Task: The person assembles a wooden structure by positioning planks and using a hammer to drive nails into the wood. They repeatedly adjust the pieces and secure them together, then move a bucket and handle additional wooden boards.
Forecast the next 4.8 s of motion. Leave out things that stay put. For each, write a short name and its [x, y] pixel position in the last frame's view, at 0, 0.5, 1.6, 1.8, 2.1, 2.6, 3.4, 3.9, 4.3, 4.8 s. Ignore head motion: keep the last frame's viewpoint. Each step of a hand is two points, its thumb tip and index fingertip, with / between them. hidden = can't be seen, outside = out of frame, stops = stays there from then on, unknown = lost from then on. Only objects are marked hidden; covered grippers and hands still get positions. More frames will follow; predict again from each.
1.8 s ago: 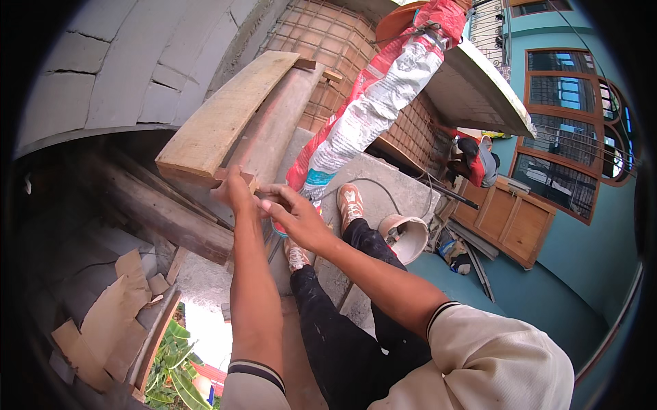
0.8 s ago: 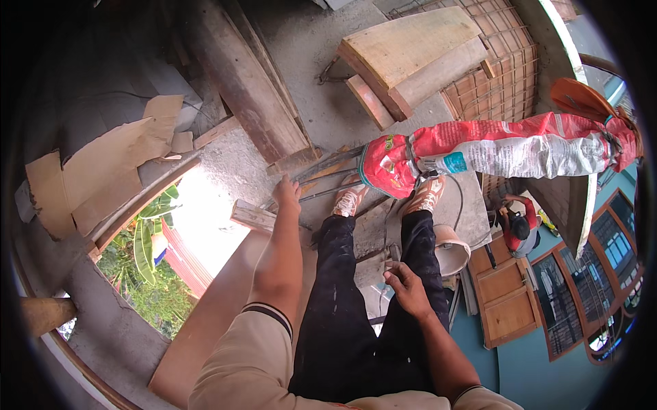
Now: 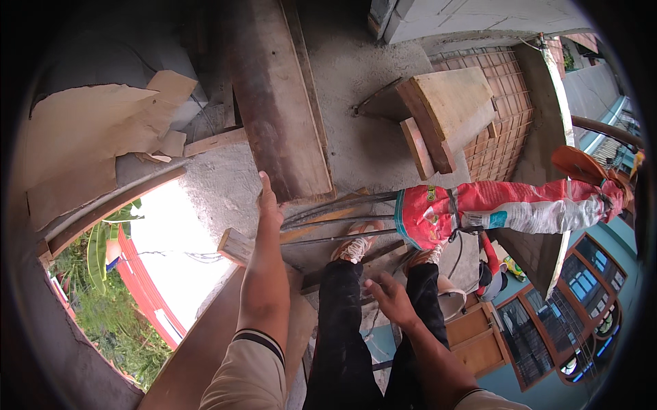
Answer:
dark reddish-brown plank: [272, 102] [255, 93] [479, 213] [486, 147] [479, 118] [475, 103] stops
two-tone tan and gray plank: hidden hidden [297, 46] [297, 46] [297, 46] [297, 46] [275, 71] [250, 114] [274, 236] [399, 202]
left hand: [260, 172]/[272, 182] [233, 161]/[244, 174] [356, 335]/[336, 332] [435, 177]/[391, 184] [469, 107]/[435, 101] [462, 99]/[454, 81] [268, 142]/[280, 151] [234, 224]/[241, 212] [259, 379]/[248, 356] [288, 401]/[275, 365]
right hand: [369, 279]/[367, 276] [268, 136]/[291, 129] [433, 336]/[426, 309] [457, 286]/[448, 267] [423, 329]/[418, 314] [418, 316]/[411, 305] [382, 318]/[383, 313] [311, 134]/[320, 139] [279, 292]/[288, 262] [421, 292]/[401, 248]

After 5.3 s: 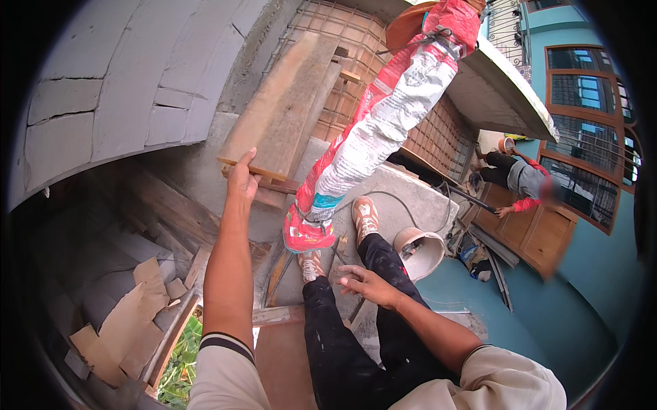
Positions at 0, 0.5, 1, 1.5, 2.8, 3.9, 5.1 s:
two-tone tan and gray plank: [282, 108] [288, 94] stops
weathered brown plank: [169, 205] [169, 205] [169, 205] [182, 218] [202, 356] [293, 81] [290, 71]
wide stained wooden plank: hidden hidden [245, 251] [245, 251] [245, 251] [245, 251] [214, 231]
left hand: [253, 150]/[249, 147] [249, 138]/[246, 137] [234, 257]/[241, 258] [208, 249]/[216, 243] outside/[272, 401] [261, 116]/[258, 120] [224, 257]/[235, 261]
right hand: [341, 280]/[337, 270] [355, 286]/[352, 277] [350, 303]/[353, 295] [342, 309]/[348, 300] [248, 360]/[257, 331] [399, 277]/[397, 268] [353, 311]/[357, 302]

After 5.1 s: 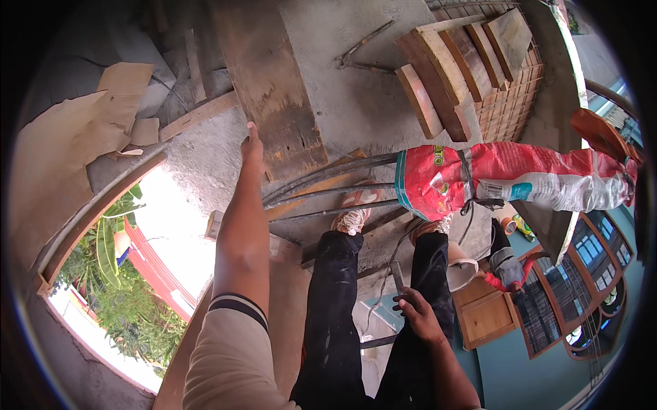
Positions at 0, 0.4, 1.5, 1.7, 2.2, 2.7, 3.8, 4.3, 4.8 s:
wide stained wooden plank: [265, 82] [214, 100] [449, 332] [479, 280] [513, 108] [483, 39] [524, 36] stops
hammer with orange and black handle: hidden hidden hidden hidden hidden hidden [453, 263] [453, 263] [441, 255]
left hand: [248, 124]/[252, 138] [166, 162]/[190, 178] [300, 220]/[257, 233] [541, 86]/[500, 71] [534, 220]/[505, 219] [502, 44]/[474, 38] [359, 304]/[345, 250] [394, 318]/[383, 254] [473, 242]/[470, 226]
right hand: [400, 304]/[400, 291] [389, 300]/[395, 281] [554, 353]/[557, 331] [559, 360]/[559, 347] [569, 191]/[544, 201] [523, 102]/[517, 109] [430, 327]/[431, 300] [431, 303]/[419, 296] [438, 238]/[430, 238]

